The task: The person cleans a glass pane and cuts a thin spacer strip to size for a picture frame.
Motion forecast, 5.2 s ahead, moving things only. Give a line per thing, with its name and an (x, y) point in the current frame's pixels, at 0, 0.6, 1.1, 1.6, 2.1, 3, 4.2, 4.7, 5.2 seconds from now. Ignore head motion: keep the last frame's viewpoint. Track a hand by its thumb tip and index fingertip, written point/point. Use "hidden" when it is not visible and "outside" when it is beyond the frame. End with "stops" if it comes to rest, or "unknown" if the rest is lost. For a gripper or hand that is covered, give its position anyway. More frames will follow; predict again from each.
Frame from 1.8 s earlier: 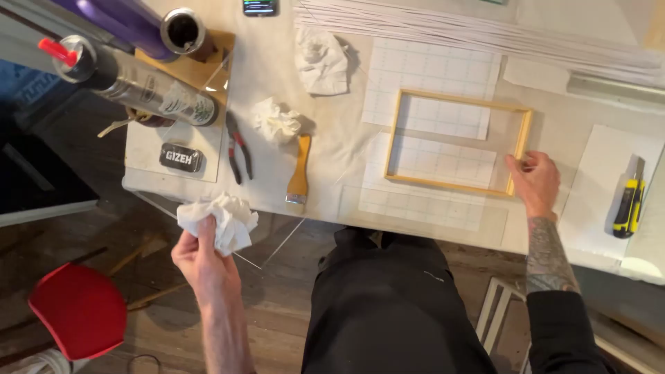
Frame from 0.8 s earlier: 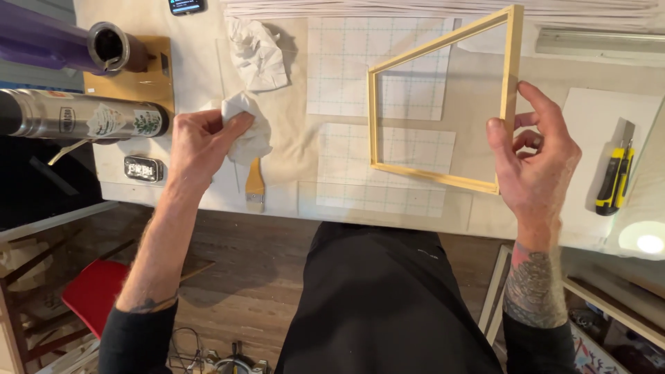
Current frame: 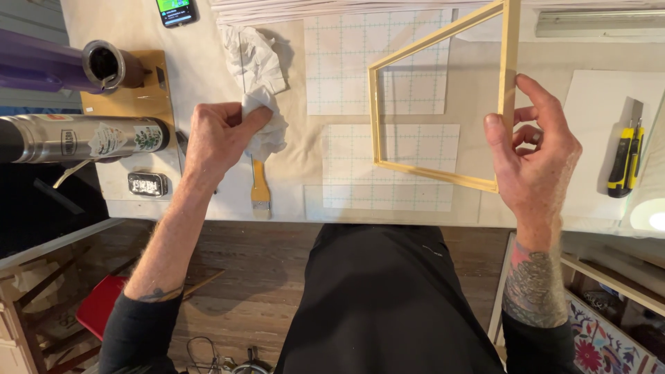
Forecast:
clear glass pane: (310, 116) (312, 109) (310, 109) (309, 114) (310, 117) (311, 111) (312, 101) (310, 105) (310, 111)
crumpled white paper towel: (264, 124) (269, 115) (268, 114) (265, 123) (268, 127) (268, 122) (268, 107) (264, 110) (258, 118)
left hand: (266, 114)/(261, 122) (272, 104)/(268, 113) (271, 107)/(265, 120) (268, 113)/(262, 122) (270, 118)/(263, 131) (271, 113)/(265, 120) (272, 95)/(266, 100) (265, 97)/(257, 111) (260, 108)/(250, 117)
right hand: (491, 115)/(516, 86) (485, 116)/(509, 87) (487, 115)/(514, 81) (492, 121)/(518, 90) (489, 122)/(516, 93) (477, 125)/(510, 95) (478, 126)/(509, 95) (485, 130)/(515, 93) (492, 134)/(521, 97)

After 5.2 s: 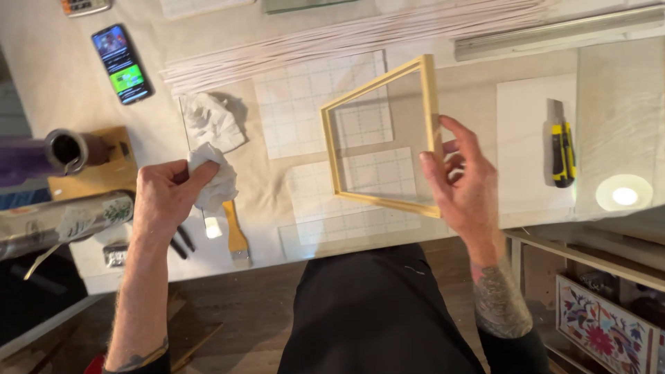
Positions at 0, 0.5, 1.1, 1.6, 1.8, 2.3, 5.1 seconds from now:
light wooden picture frame: (381, 143) (416, 136) (417, 139) hidden hidden hidden hidden
clear glass pane: (262, 161) (205, 221) outside outside outside outside hidden
crumpled white paper towel: (213, 177) (158, 260) outside outside outside outside hidden
left hand: (212, 168)/(205, 178) (153, 254)/(144, 244) outside outside outside outside unknown
right hand: (424, 156)/(441, 120) (489, 138)/(492, 118) (480, 145)/(483, 144) (334, 131)/(333, 125) (240, 194)/(236, 190) (119, 309)/(116, 309) outside

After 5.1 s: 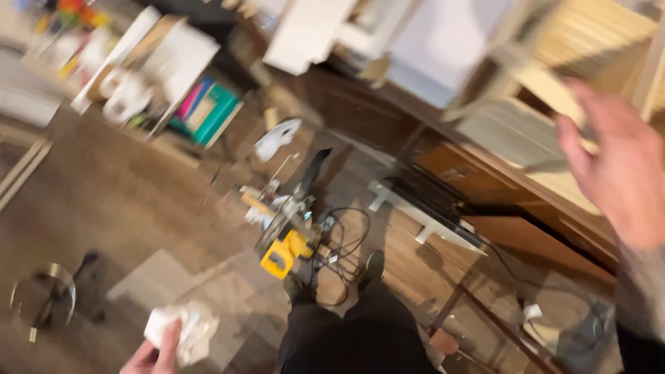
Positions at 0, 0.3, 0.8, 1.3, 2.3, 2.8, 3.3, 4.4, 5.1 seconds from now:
light wooden picture frame: (525, 109) (365, 148) (282, 241) (277, 253) (225, 267) outside outside outside outside
clear glass pane: hidden (160, 342) (135, 367) (150, 355) (144, 350) outside outside outside outside
right hand: (562, 118)/(572, 88) (433, 171)/(430, 160) (332, 241)/(328, 209) (327, 253)/(321, 220) (274, 268)/(265, 235) outside outside outside outside

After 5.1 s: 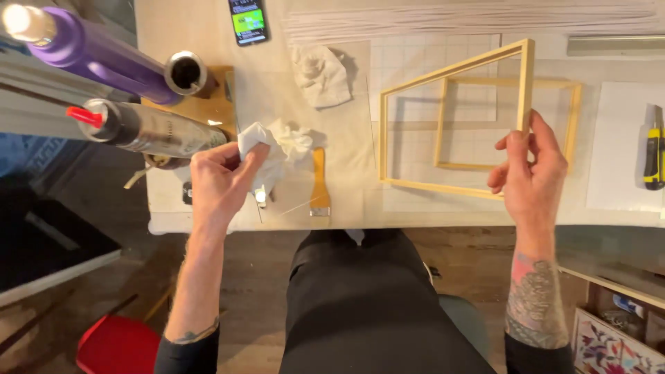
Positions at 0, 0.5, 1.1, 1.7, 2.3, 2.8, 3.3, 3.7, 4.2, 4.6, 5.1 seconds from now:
light wooden picture frame: (455, 127) (458, 104) (452, 103) (447, 105) (449, 104) (447, 102) (444, 100) (443, 99) (432, 96) (421, 99) (411, 96)
clear glass pane: (306, 140) (331, 124) (330, 123) (331, 116) (334, 115) (330, 116) (335, 118) (340, 113) (356, 107) (372, 105) (403, 96)
crumpled white paper towel: (261, 154) (292, 131) (290, 131) (295, 121) (297, 119) (290, 123) (300, 125) (306, 120) (336, 113) (370, 114) (414, 108)
left hand: (262, 147)/(262, 153) (296, 125)/(292, 131) (292, 127)/(286, 127) (299, 116)/(294, 120) (299, 114)/(294, 118) (294, 117)/(289, 118) (302, 119)/(294, 121) (311, 113)/(303, 123) (341, 103)/(330, 117) (374, 105)/(358, 126) (413, 101)/(395, 119)
right hand: (515, 131)/(522, 108) (514, 111)/(520, 81) (505, 113)/(520, 81) (499, 112)/(514, 84) (496, 115)/(514, 81) (494, 118)/(512, 83) (484, 117)/(502, 83) (482, 116)/(499, 81) (458, 117)/(481, 77) (435, 122)/(453, 75) (431, 123)/(443, 78)

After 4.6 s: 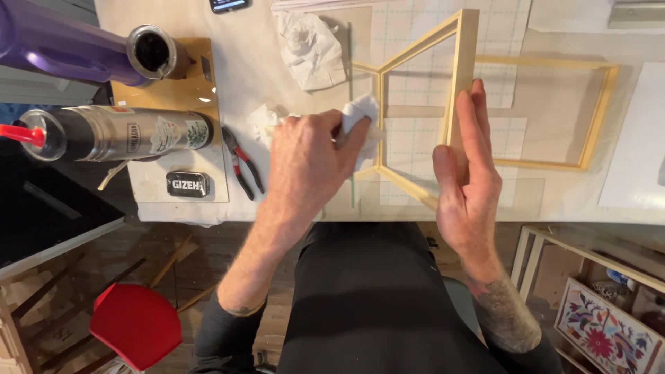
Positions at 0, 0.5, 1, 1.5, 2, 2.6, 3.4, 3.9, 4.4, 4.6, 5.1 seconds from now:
light wooden picture frame: (525, 112) (525, 112) (525, 112) (525, 112) (525, 112) (525, 112) (518, 115) outside outside stops
light wooden picture frame: (421, 116) (409, 113) (439, 108) (474, 112) (471, 107) (487, 123) (503, 146) (493, 146) (486, 143) (485, 141) (478, 133)
clear glass pane: (364, 117) (400, 113) (440, 108) (473, 113) (468, 110) (484, 126) (493, 151) (487, 151) (482, 148) (481, 147) (476, 138)
crumpled white paper towel: (361, 128) (411, 129) (329, 137) (356, 154) (376, 149) (378, 151) outside outside outside outside (375, 162)
left hand: (366, 119)/(346, 139) (411, 122)/(389, 138) (332, 139)/(335, 130) (346, 123)/(365, 129) (369, 116)/(372, 123) (382, 110)/(384, 130) (473, 63)/(486, 57) outside outside outside (388, 149)/(380, 132)
right hand: (437, 144)/(462, 90) (431, 148)/(450, 92) (499, 140)/(520, 93) (575, 109)/(581, 92) (559, 113)/(565, 97) (577, 138)/(594, 119) (566, 183)/(587, 170) (568, 183)/(587, 168) (566, 175)/(580, 162) (569, 172)/(583, 159) (562, 151)/(575, 137)

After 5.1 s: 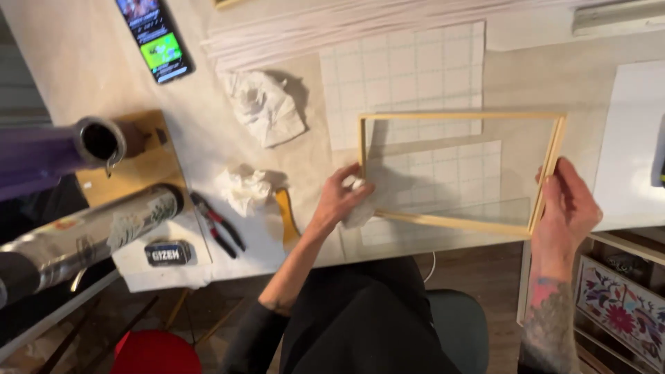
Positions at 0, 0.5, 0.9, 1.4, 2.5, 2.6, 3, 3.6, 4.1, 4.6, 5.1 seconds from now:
light wooden picture frame: (457, 169) (458, 153) (442, 142) (452, 141) (433, 141) stops
clear glass pane: (457, 169) (456, 152) (435, 142) stops
crumpled white paper towel: (357, 202) (357, 199) (367, 196) (400, 203) (372, 132) (367, 127) (363, 128) stops
left hand: (368, 188)/(359, 167) (365, 182)/(338, 153) (376, 174)/(352, 155) (387, 179)/(382, 170) (386, 220)/(350, 184) (384, 219)/(351, 178) (372, 212)/(355, 171) stops
right hand: (550, 178)/(563, 161) (545, 150)/(550, 134) (521, 131)/(525, 115) (460, 184)/(462, 151) (393, 139)/(370, 128) (386, 131)/(363, 123) (376, 133)/(357, 120) (374, 131)/(359, 117) (372, 134)/(361, 118) stops

